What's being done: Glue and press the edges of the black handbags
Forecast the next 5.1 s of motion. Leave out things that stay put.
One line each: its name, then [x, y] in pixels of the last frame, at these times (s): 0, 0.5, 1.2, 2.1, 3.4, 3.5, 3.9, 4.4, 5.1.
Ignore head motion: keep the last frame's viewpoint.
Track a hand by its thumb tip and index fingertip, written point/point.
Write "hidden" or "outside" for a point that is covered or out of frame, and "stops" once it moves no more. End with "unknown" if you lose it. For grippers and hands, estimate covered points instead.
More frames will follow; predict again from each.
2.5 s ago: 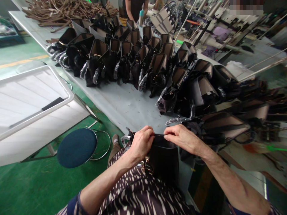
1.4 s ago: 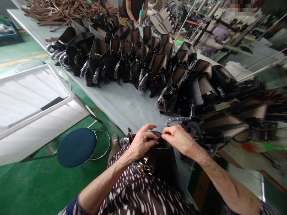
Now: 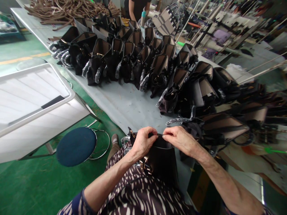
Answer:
left hand: [156, 137]/[158, 137] [156, 136]/[157, 137] [154, 138]/[155, 131] [143, 143]/[147, 142] [153, 136]/[152, 138] [153, 136]/[153, 139] [152, 137]/[151, 140] stops
right hand: [165, 136]/[166, 142] [165, 137]/[167, 142] [159, 139]/[162, 140] [168, 138]/[174, 142] [166, 140]/[163, 143] [166, 139]/[163, 143] [166, 141]/[163, 143] [163, 141]/[162, 143] [158, 137]/[162, 142]

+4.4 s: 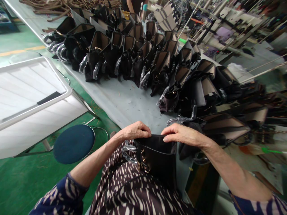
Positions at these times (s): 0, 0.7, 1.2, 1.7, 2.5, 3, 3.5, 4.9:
black handbag with gold clasp: [157, 161] [157, 161] [158, 165] [156, 164] [156, 164] [157, 165] [160, 147] [162, 139]
left hand: [151, 136]/[150, 140] [151, 137]/[151, 140] [152, 138]/[151, 142] [140, 143]/[145, 135] [146, 145]/[146, 139] [146, 140]/[146, 143] [144, 129]/[143, 129] [158, 124]/[155, 131]
right hand: [164, 141]/[162, 143] [158, 136]/[162, 142] [152, 138]/[156, 142] [151, 139]/[158, 145] [152, 141]/[160, 149] [153, 140]/[161, 149] [159, 125]/[161, 131] [162, 123]/[159, 124]

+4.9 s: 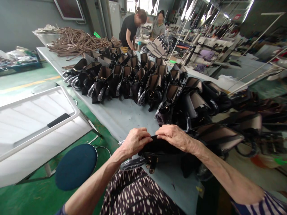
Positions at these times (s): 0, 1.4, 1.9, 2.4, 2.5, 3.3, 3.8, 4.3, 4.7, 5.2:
black handbag with gold clasp: [158, 152] [161, 150] [161, 148] stops
left hand: [152, 138]/[151, 145] [167, 137]/[163, 136] [163, 134]/[160, 137] [165, 134]/[160, 140] [164, 134]/[160, 140] [162, 132]/[158, 138] stops
right hand: [156, 137]/[155, 138] [167, 132]/[164, 133] [172, 131]/[169, 134] [171, 132]/[166, 128] [168, 132]/[164, 129] [175, 130]/[166, 126] [168, 126]/[166, 130] [168, 126]/[165, 128] [174, 127]/[167, 126] [173, 124]/[169, 127]

